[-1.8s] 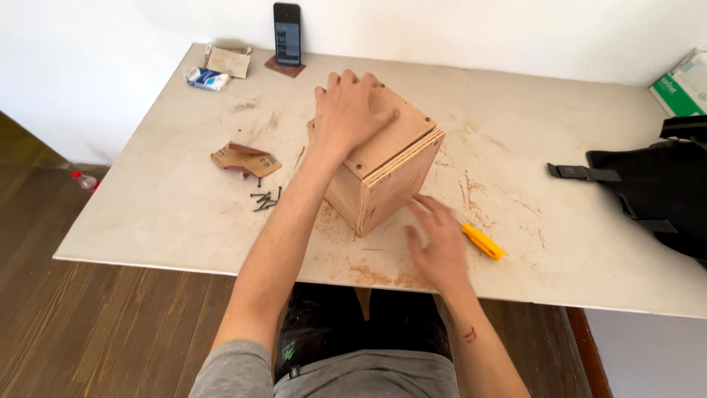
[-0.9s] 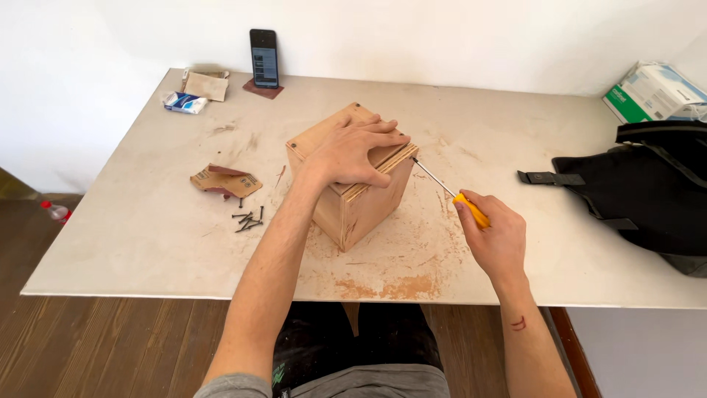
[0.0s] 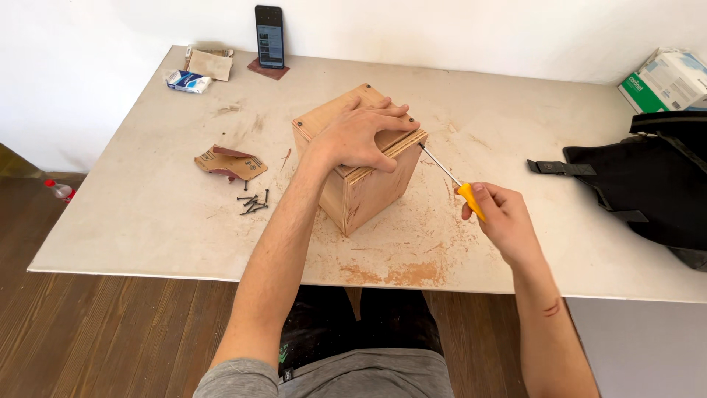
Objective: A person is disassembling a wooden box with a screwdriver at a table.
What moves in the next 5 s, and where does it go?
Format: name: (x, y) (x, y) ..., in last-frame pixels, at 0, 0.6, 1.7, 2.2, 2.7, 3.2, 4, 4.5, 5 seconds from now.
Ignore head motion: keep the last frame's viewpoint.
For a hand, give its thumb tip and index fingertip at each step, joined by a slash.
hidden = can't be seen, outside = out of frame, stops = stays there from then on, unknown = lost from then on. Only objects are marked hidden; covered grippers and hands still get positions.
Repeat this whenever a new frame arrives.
yellow-handled screwdriver: (463, 189) (466, 191) (463, 177) (463, 173) stops
left hand: (386, 167)/(418, 126) (387, 169)/(419, 127) (389, 156)/(417, 120) stops
right hand: (476, 185)/(457, 199) (487, 191)/(482, 181) (465, 182)/(471, 179) (463, 182)/(470, 173) (468, 180)/(464, 171) (469, 177)/(462, 170) (488, 169)/(483, 164) (465, 187)/(493, 165) (472, 189)/(492, 173)

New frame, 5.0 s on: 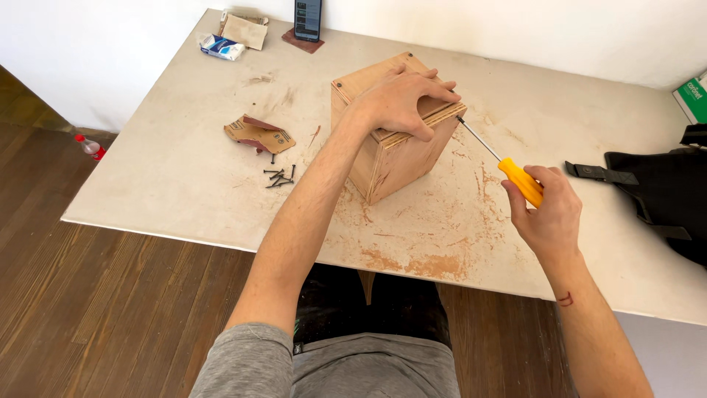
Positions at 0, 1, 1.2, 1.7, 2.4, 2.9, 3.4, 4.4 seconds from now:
right hand: (507, 184)/(532, 169) (530, 168)/(547, 152) (513, 177)/(544, 155) (520, 172)/(512, 170) (515, 175)/(515, 164) (534, 169)/(521, 168) (530, 171)/(511, 186) (521, 181)/(512, 178)

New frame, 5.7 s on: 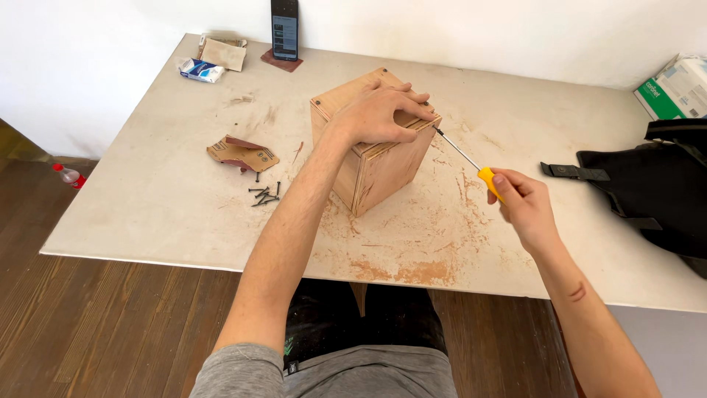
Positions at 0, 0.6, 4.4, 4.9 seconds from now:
yellow-handled screwdriver: (485, 175) (491, 170) (505, 172) (504, 170)
black screw: (439, 130) (441, 131) hidden (456, 131)
right hand: (497, 177)/(485, 170) (493, 178)/(494, 163) (500, 184)/(518, 172) (520, 174)/(517, 167)

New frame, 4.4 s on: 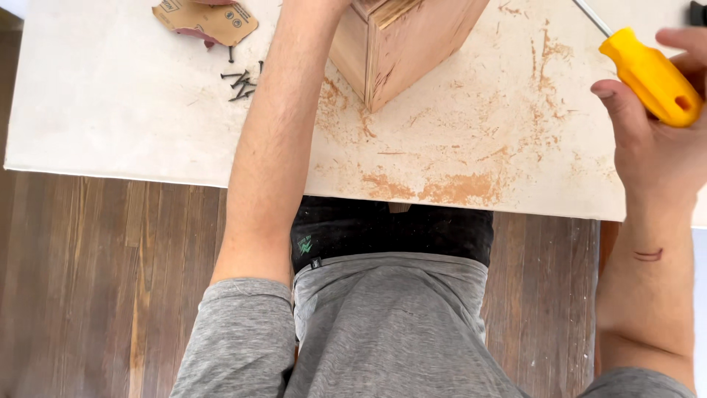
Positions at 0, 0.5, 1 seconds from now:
right hand: (604, 71)/(652, 48) (656, 56)/(653, 35) (633, 64)/(683, 39)

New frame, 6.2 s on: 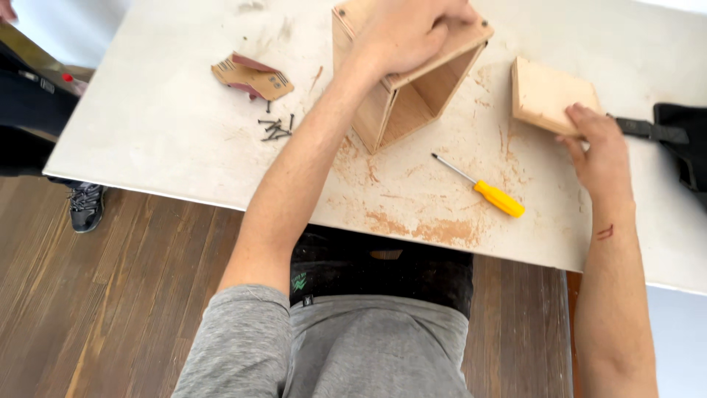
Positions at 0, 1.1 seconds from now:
left hand: (451, 18)/(478, 20) (362, 38)/(346, 12)
right hand: (559, 136)/(566, 109) (479, 195)/(483, 179)

